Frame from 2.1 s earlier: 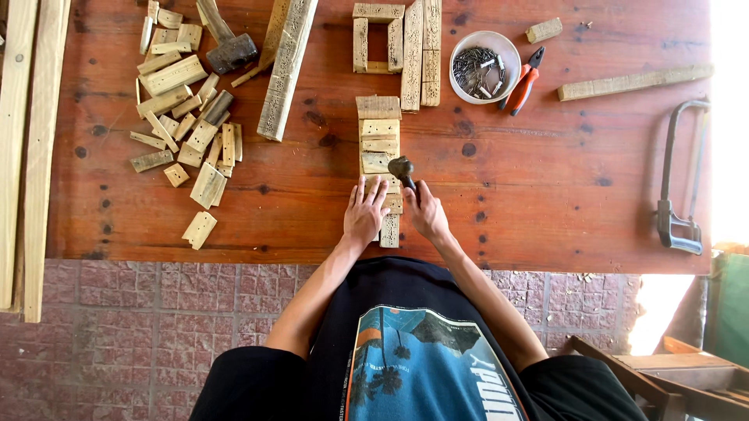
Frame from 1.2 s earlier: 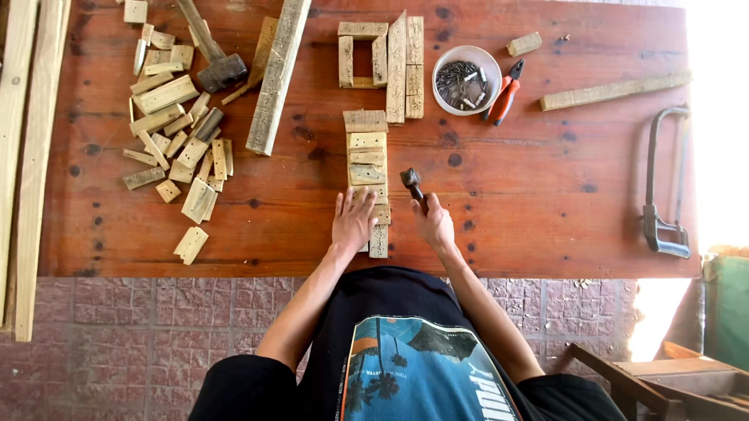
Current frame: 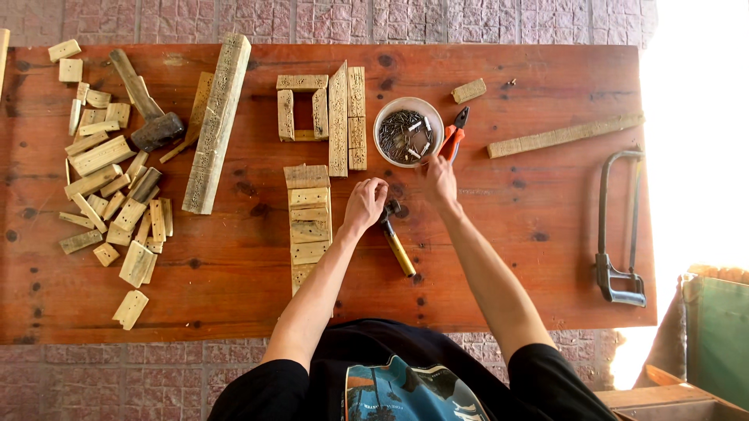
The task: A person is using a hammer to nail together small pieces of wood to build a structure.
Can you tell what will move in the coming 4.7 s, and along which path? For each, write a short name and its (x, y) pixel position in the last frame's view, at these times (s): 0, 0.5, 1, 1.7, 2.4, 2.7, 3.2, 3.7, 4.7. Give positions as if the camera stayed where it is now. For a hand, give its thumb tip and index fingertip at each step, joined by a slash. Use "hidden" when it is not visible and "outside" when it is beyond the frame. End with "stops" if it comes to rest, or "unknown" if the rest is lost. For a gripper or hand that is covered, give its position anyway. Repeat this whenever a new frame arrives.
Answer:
ball-peen hammer with yellow handle: (394, 240) (394, 240) (394, 240) (394, 240) (384, 239) (352, 271) (329, 285) (321, 285) (312, 288)
small metal nail: hidden hidden hidden (352, 256) (293, 280) (293, 279) (297, 275) (300, 272) hidden
left hand: (386, 189)/(387, 188) (393, 170)/(393, 171) (385, 179)/(386, 181) (352, 265)/(351, 259) (291, 283)/(293, 280) (292, 281)/(293, 279) (296, 278)/(298, 277) (300, 277)/(301, 274) (303, 276)/(303, 271)
right hand: (420, 167)/(423, 164) (414, 139)/(414, 137) (419, 143)/(420, 138) (356, 256)/(358, 250) (381, 249)/(388, 239) (346, 277)/(353, 277) (323, 293)/(333, 291) (315, 294)/(325, 290) (308, 300)/(319, 294)

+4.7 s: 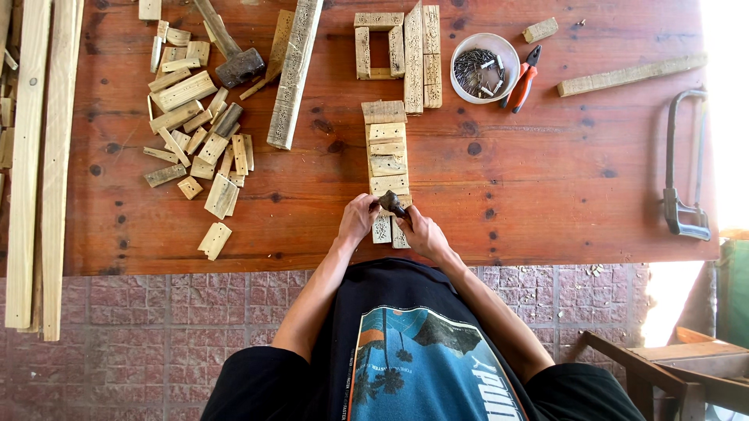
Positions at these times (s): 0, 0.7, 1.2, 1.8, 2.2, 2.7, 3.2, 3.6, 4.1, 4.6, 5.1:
ball-peen hammer with yellow handle: (400, 212) (403, 210) (401, 213) (400, 213) (401, 212) (407, 206) (403, 209) (401, 209) (397, 209) (396, 208) (422, 203)
left hand: (381, 208)/(380, 204) (381, 213)/(376, 202) (382, 213)/(376, 202) (382, 212)/(376, 201) (383, 215)/(377, 203) (384, 216)/(379, 180) stops
right hand: (398, 222)/(405, 219) (400, 219)/(407, 217) (397, 222)/(404, 219) (397, 222)/(405, 221) (399, 222)/(407, 220) (402, 211)/(409, 214) (396, 213)/(405, 214) (395, 216)/(403, 213) (392, 215)/(401, 211) (392, 216)/(402, 213) (415, 212)/(424, 208)

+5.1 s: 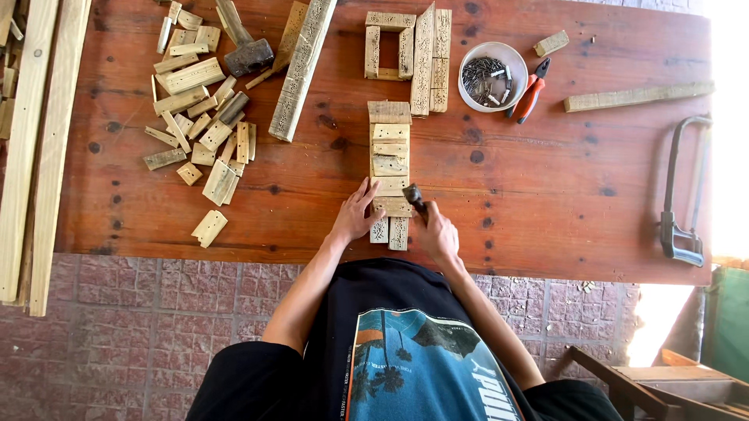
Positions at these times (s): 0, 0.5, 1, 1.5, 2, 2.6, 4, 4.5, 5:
ball-peen hammer with yellow handle: (421, 208) (444, 204) (444, 203) (444, 207) (444, 207) (444, 207) (430, 218) stops
right hand: (414, 217)/(422, 213) (441, 214)/(448, 196) (436, 210)/(448, 194) (389, 233)/(411, 199) (406, 214)/(408, 201) (405, 208)/(409, 203) (421, 218)/(431, 218) (413, 222)/(422, 216) (418, 221)/(428, 214)

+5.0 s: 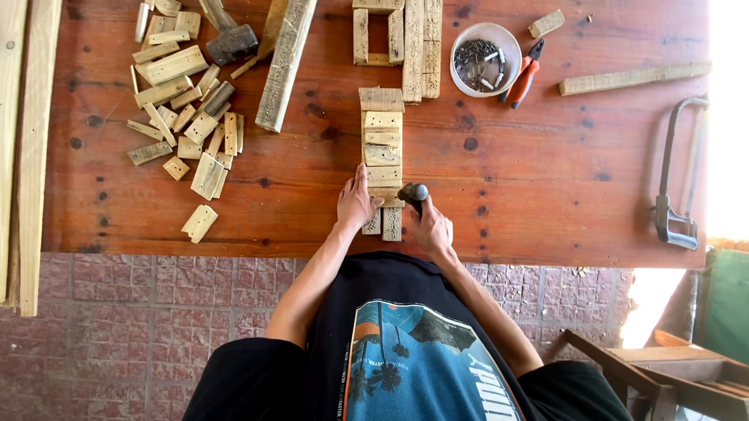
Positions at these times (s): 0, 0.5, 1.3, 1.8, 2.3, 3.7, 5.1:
ball-peen hammer with yellow handle: (419, 206) (437, 206) (441, 199) stops
short wooden slat with nail holes: (220, 184) (220, 184) (220, 184) (220, 184) (220, 184) (191, 182) (196, 189)
wide pale wooden slat: (207, 177) (207, 177) (207, 177) (207, 177) (207, 177) (195, 172) (185, 172)
small pale wooden block with holes: (225, 161) (225, 161) (225, 161) (225, 161) (225, 161) (225, 161) (241, 172)
left hand: (383, 201)/(361, 164) (383, 200)/(361, 163) (384, 202)/(363, 164) (383, 201)/(361, 164) (380, 197)/(358, 171) (208, 200)/(186, 181) (209, 207)/(201, 184)
right hand: (411, 209)/(421, 202) (424, 190)/(431, 201) (441, 176)/(436, 187) (436, 182)/(442, 185) (426, 194)/(428, 203) (224, 180)/(223, 167) (220, 205)/(216, 183)

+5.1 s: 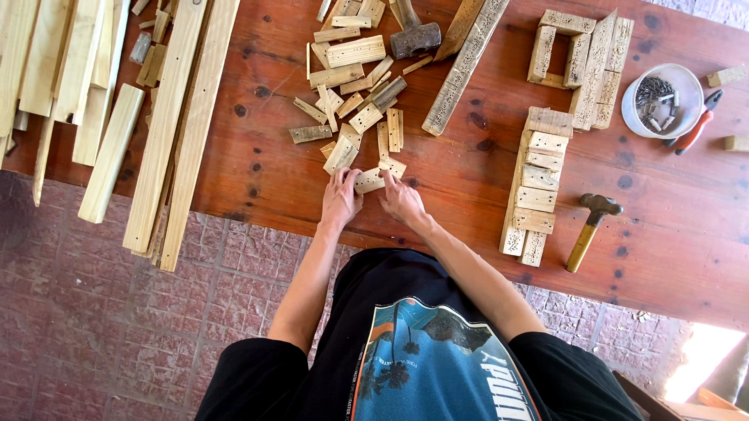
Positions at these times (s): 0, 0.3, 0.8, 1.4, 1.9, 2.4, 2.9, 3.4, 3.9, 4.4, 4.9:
short wooden slat with nail holes: (370, 180) (390, 185) (470, 211) (537, 245) (537, 242) (536, 242) (536, 242) (539, 242) stops
left hand: (359, 197)/(359, 173) (378, 201)/(382, 175) (452, 223)/(459, 198) (520, 254)/(520, 231) (522, 255)/(519, 234) (523, 254)/(520, 233) (525, 254)/(524, 232) (539, 230)/(530, 214) (623, 164)/(616, 161) (655, 141)/(645, 141) (654, 137)/(643, 138)
right hand: (378, 198)/(378, 176) (397, 198)/(399, 172) (472, 228)/(484, 203) (536, 260)/(551, 238) (538, 256)/(551, 243) (542, 256)/(554, 241) (543, 257)/(555, 239) (557, 249)/(566, 241) (661, 159)/(652, 168) (651, 113)/(651, 100) (648, 112)/(645, 106)

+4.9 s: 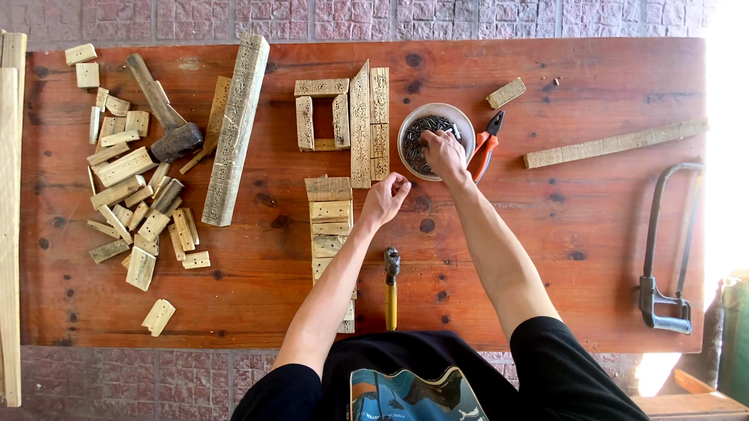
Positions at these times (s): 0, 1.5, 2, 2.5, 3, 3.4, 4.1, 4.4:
ball-peen hammer with yellow handle: (391, 287) (391, 287) (391, 287) (391, 287) (392, 283) (397, 278) (380, 314) (389, 324)
small metal nail: hidden hidden (392, 220) (352, 283) (344, 312) (344, 307) stops
left hand: (409, 185)/(408, 185) (413, 179)/(415, 183) (391, 216)/(394, 231) (353, 288)/(355, 282) (345, 317)/(346, 311) (346, 308)/(346, 304) stops
right hand: (424, 149)/(422, 143) (431, 162)/(431, 159) (398, 224)/(399, 215) (350, 290)/(356, 283) (372, 302)/(378, 299) (381, 291)/(401, 280) (362, 323)/(371, 310) (382, 319)/(381, 326)

